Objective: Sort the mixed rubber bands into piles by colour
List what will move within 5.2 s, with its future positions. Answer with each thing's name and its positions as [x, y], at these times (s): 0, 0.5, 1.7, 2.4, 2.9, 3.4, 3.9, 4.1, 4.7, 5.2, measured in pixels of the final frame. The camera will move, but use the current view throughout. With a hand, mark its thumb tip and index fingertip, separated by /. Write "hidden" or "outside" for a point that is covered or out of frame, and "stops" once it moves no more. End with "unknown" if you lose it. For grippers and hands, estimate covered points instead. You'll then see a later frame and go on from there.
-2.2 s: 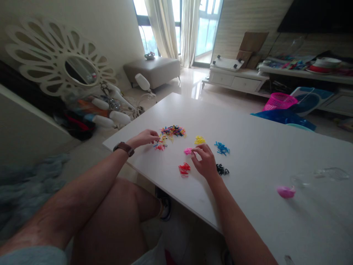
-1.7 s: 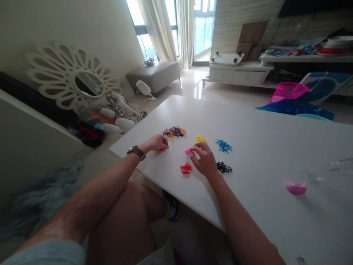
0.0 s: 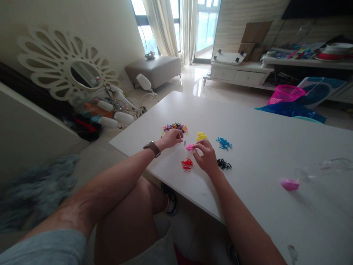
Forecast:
black rubber band: [185, 143] [183, 144] [192, 143] [195, 144] [195, 140] [197, 138] [223, 142] [223, 153] hidden hidden
left hand: [182, 141]/[183, 140] [181, 144]/[182, 144] [191, 141]/[189, 143] [196, 143]/[194, 146] [190, 140]/[188, 141] [191, 138]/[189, 139] [192, 143]/[194, 144] [192, 142]/[196, 144] [197, 147]/[201, 148] [199, 153]/[202, 151]
right hand: [194, 149]/[192, 150] [193, 148]/[191, 149] [196, 145]/[195, 145] [198, 143]/[197, 144] [204, 142]/[204, 143] [207, 141]/[206, 142] [222, 141]/[223, 143] [226, 152]/[229, 155] [204, 149]/[204, 150] [197, 155]/[195, 154]

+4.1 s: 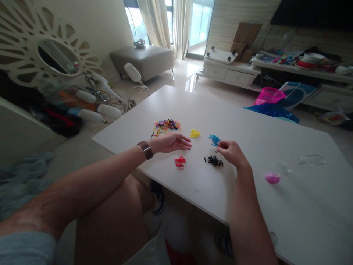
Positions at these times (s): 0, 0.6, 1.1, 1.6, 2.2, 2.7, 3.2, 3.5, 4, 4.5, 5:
red rubber band: hidden hidden hidden [189, 148] [189, 148] [191, 145] [193, 143] [192, 143] [192, 143] [192, 142] [193, 140]
left hand: [186, 139]/[190, 142] [191, 144]/[194, 145] [193, 150]/[196, 148] [193, 150]/[195, 147] [194, 147]/[194, 145] [192, 145]/[192, 145] [193, 145]/[191, 145] [194, 146]/[190, 145] [194, 145]/[191, 146] [193, 145]/[189, 145] [191, 141]/[187, 141]
right hand: [219, 149]/[221, 152] [198, 147]/[198, 147] [191, 153]/[189, 151] [192, 152]/[191, 153] [190, 149]/[190, 151] [193, 146]/[193, 149] [195, 143]/[195, 146] [195, 143]/[195, 145] [194, 144]/[194, 146] [195, 144]/[196, 146] [200, 141]/[200, 144]

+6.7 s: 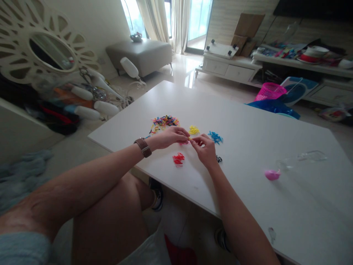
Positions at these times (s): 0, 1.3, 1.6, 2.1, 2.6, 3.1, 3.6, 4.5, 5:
yellow rubber band: [190, 138] [189, 139] [190, 139] [189, 141] [195, 140] [200, 131] [190, 127] hidden hidden
left hand: [190, 139]/[190, 137] [188, 139]/[187, 140] [189, 140]/[188, 141] [186, 141]/[186, 142] [179, 136]/[178, 137] [166, 120]/[169, 119] [150, 120]/[150, 118] [149, 123]/[146, 117] [155, 134]/[152, 128]
right hand: [191, 140]/[190, 142] [192, 140]/[192, 142] [192, 140]/[192, 141] [192, 142]/[191, 144] [196, 140]/[196, 143] [202, 133]/[201, 134] [189, 123]/[189, 125] unknown

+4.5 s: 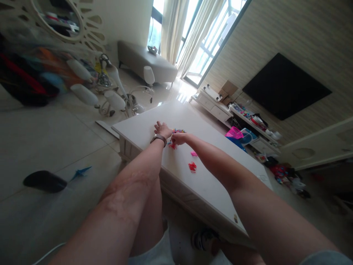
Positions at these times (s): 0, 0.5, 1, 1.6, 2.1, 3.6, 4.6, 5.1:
red rubber band: hidden hidden hidden hidden [223, 173] hidden [199, 164] [197, 166]
left hand: [170, 132]/[166, 126] [174, 143]/[173, 137] [174, 140]/[173, 137] [199, 148]/[200, 148] [224, 171]/[227, 173] [200, 150]/[199, 151] [201, 167]/[199, 164] [199, 165]/[198, 163]

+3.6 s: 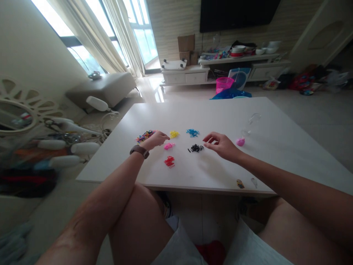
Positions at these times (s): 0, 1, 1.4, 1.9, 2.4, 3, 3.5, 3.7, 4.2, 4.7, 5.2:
blue rubber band: hidden hidden hidden [191, 150] [192, 148] [195, 131] hidden hidden hidden hidden hidden
left hand: [170, 140]/[169, 141] [174, 158]/[171, 156] [171, 158]/[171, 155] [189, 135]/[195, 144] [188, 139]/[190, 141] [140, 132]/[139, 130] [144, 147]/[143, 145] [143, 147]/[143, 146] [145, 148]/[145, 146] [143, 147]/[140, 145] [138, 160]/[138, 156]
right hand: [203, 144]/[204, 143] [204, 155]/[202, 157] [203, 156]/[202, 158] [195, 157]/[194, 156] [195, 146]/[194, 148] [195, 131]/[196, 132] [211, 138]/[212, 140] [219, 137]/[220, 140] [217, 141]/[219, 144] [219, 142]/[221, 144] [219, 144]/[220, 146]

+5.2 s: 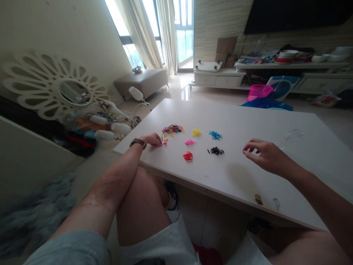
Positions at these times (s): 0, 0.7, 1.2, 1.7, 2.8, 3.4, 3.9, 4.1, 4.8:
red rubber band: hidden hidden [164, 144] [159, 144] [218, 156] [219, 159] [220, 155] [223, 154] [223, 151]
left hand: [161, 148]/[161, 145] [198, 142]/[197, 141] [161, 146]/[160, 143] [161, 145]/[159, 143] [219, 152]/[218, 152] [220, 155]/[219, 154] [214, 152]/[214, 154] [220, 153]/[218, 155] [221, 152]/[216, 151]
right hand: [243, 152]/[244, 154] [233, 159]/[232, 162] [238, 161]/[238, 164] [238, 163]/[238, 166] [223, 162]/[223, 161] [223, 161]/[221, 164] [227, 158]/[226, 160] [228, 156]/[227, 157] [229, 154]/[230, 155]

